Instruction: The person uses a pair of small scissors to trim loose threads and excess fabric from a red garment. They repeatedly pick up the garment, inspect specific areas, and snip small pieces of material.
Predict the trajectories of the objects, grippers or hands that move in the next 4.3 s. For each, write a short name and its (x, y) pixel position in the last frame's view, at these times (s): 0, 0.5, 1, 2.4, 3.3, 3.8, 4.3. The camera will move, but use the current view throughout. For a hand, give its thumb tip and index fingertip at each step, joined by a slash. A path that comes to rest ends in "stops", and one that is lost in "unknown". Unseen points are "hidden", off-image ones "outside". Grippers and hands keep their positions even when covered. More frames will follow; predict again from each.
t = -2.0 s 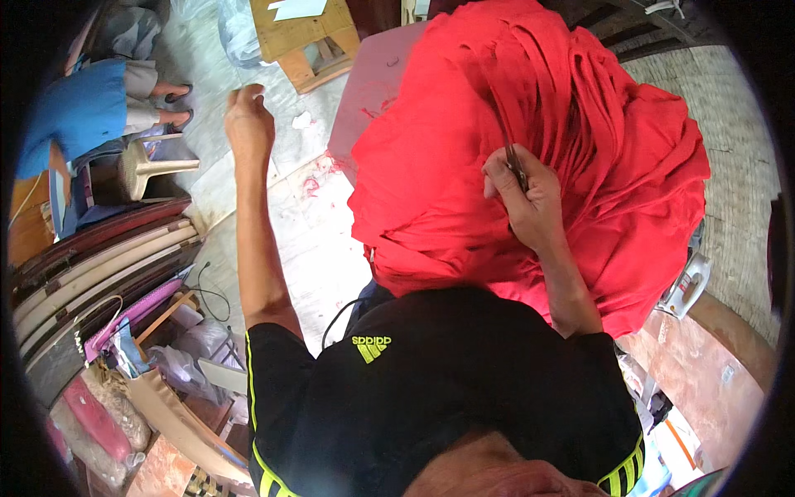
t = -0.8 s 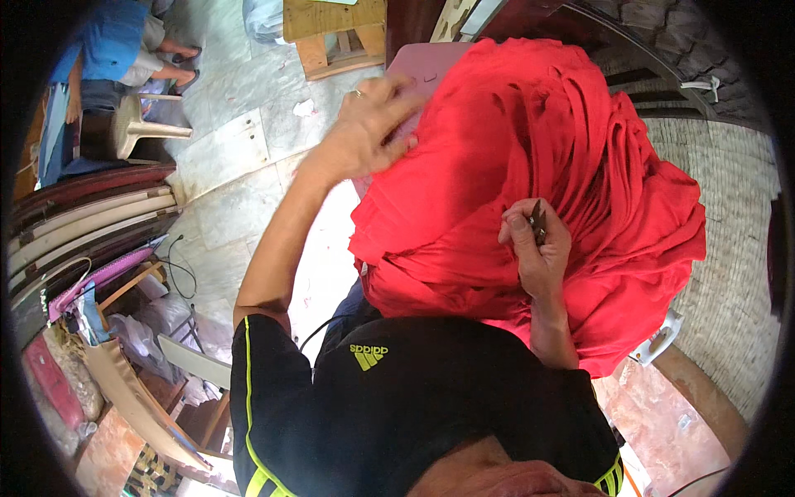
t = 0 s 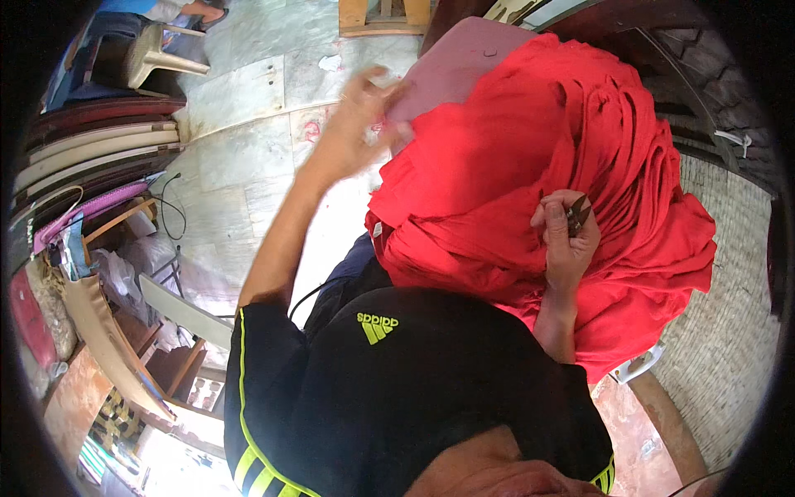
small metal thread snips: (576, 216) (577, 209) (567, 211) (560, 212) (581, 207) (588, 210) (591, 207)
left hand: (401, 122)/(403, 94) (377, 118)/(360, 84) (465, 74)/(474, 63) (337, 32)/(335, 25) (358, 87)/(355, 76) (377, 127)/(383, 127) (378, 145)/(382, 126)
right hand: (552, 200)/(546, 205) (552, 197)/(548, 200) (544, 198)/(539, 205) (539, 198)/(537, 208) (556, 193)/(550, 195) (564, 193)/(558, 195) (564, 190)/(562, 191)

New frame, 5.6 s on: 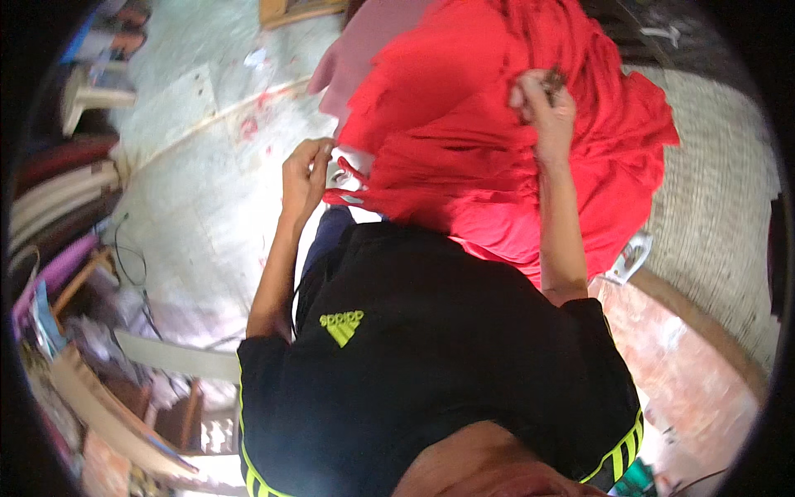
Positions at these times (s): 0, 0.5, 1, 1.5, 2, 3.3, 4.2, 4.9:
small metal thread snips: (551, 83) (559, 148) hidden hidden hidden (593, 233) stops
bundle of red shirts: (503, 130) (503, 130) (503, 130) (477, 158) (477, 152) (522, 124) (525, 121) (505, 124)
left hand: (327, 148)/(330, 148) (464, 172)/(479, 103) (478, 191)/(516, 126) (505, 128)/(497, 58) (445, 159)/(462, 92) (544, 224)/(531, 168) (532, 229)/(548, 192) (551, 266)/(564, 232)
right hand: (524, 79)/(519, 82) (561, 137)/(560, 132) (590, 220)/(595, 219) (588, 222)/(597, 217) (516, 257)/(558, 252) (508, 288)/(540, 259) (516, 271)/(544, 257) (479, 260)/(467, 242)

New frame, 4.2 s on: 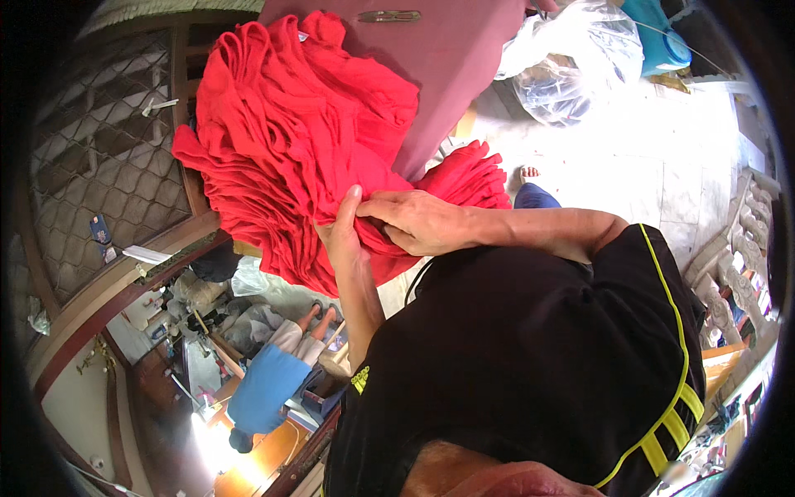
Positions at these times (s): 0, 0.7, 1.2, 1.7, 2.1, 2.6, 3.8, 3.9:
bundle of red shirts: (311, 155) (336, 143) (342, 145) (325, 168) (325, 186) (313, 179) (639, 302) (648, 312)
left hand: (359, 191)/(326, 172) (381, 175)/(351, 145) (436, 184)/(376, 143) (385, 238)/(366, 211) (383, 270)/(334, 239) (385, 229)/(354, 205) (589, 320)/(584, 222) (589, 320)/(587, 224)
right hand: (386, 227)/(355, 211) (491, 152)/(472, 159) (491, 157)/(474, 148) (419, 285)/(422, 271) (348, 158)/(338, 154) (405, 94)/(400, 89) (712, 174)/(686, 122) (719, 179)/(693, 123)

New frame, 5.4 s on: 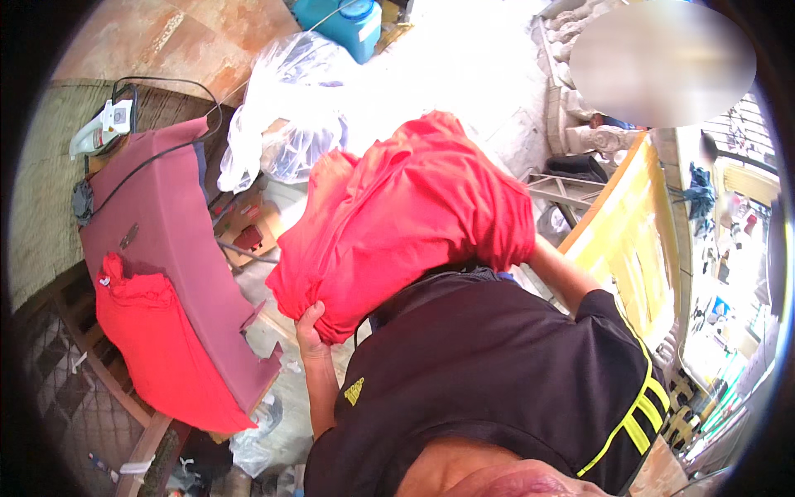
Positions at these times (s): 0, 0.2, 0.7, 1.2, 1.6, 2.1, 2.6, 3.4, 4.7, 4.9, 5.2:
bundle of red shirts: (397, 217) (400, 236) (342, 185) (344, 108) (393, 218) hidden (391, 238) (241, 273) (178, 349) (178, 353) (175, 359)
left hand: (316, 302)/(311, 279) (313, 306)/(314, 291) (252, 236)/(225, 215) (282, 224)/(260, 213) (350, 269)/(339, 253) unknown
right hand: (481, 183)/(467, 188) (502, 183)/(477, 185) (448, 104)/(437, 100) (473, 104)/(459, 89) (476, 199)/(471, 194) unknown

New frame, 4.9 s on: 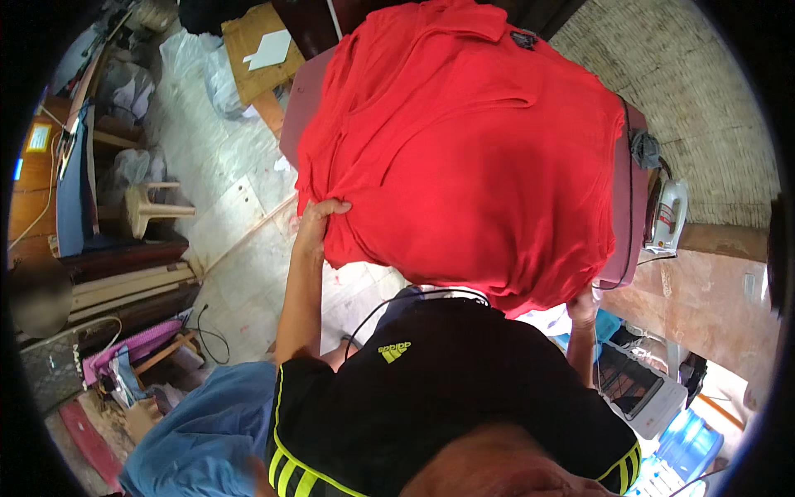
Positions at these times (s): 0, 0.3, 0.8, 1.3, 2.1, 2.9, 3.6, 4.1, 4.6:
small metal thread snips: (599, 208) (599, 208) (599, 208) (599, 208) (611, 213) (512, 43) (374, 118) (369, 118) (570, 69)
bundle of red shirts: (462, 155) (471, 163) (480, 154) (479, 164) (473, 142) (442, 137) (437, 141) (441, 122) (481, 111)
left hand: (347, 205)/(349, 184) (337, 193)/(334, 169) (305, 207)/(307, 184) (335, 202)/(307, 185) (359, 19)/(365, 23) (366, 153)/(339, 142) (377, 139)/(352, 138) (378, 140)/(353, 135) (410, 45)/(412, 35)
right hand: (575, 278)/(578, 243) (564, 260)/(583, 231) (545, 256)/(558, 227) (568, 242)/(572, 221) (611, 220)/(615, 218) (512, 37)/(493, 44) (383, 119)/(382, 109) (379, 119)/(380, 111) (558, 73)/(562, 62)

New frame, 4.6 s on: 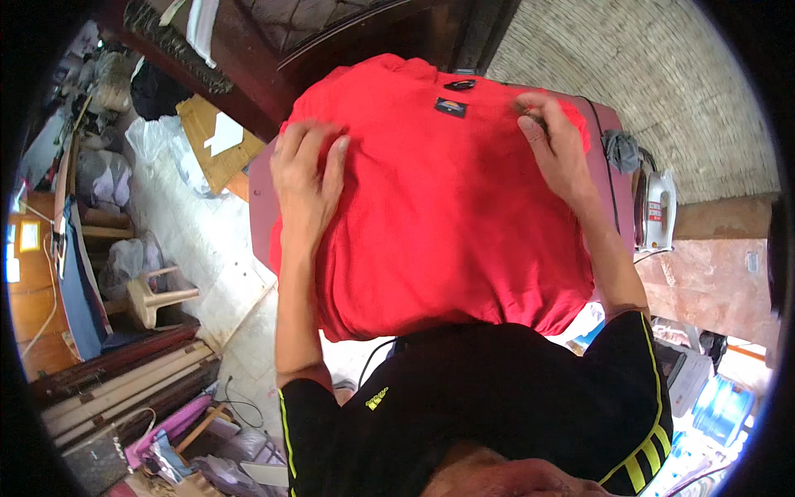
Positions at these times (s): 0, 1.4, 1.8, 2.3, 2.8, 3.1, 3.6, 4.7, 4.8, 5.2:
small metal thread snips: (527, 111) (523, 215) (550, 211) (532, 262) (528, 262) (513, 240) (490, 215) (471, 212) (469, 213) (559, 236)
bundle of red shirts: (435, 199) (452, 212) (471, 206) (457, 205) (464, 201) (453, 205) (452, 208) (452, 197) (455, 197) (471, 198)
left hand: (343, 142)/(343, 130) (395, 202)/(393, 190) (380, 192)/(399, 176) (444, 215)/(445, 201) (456, 212)/(462, 203) (449, 206)/(448, 201) (453, 209)/(456, 204) (453, 212)/(452, 207) (453, 212)/(451, 206) (449, 228)/(447, 223)
right hand: (514, 122)/(516, 104) (527, 200)/(518, 180) (561, 204)/(553, 182) (541, 250)/(535, 232) (537, 251)/(531, 232) (517, 243)/(523, 209) (506, 224)/(510, 209) (490, 221)/(489, 212) (486, 223)/(486, 214) (549, 240)/(566, 217)

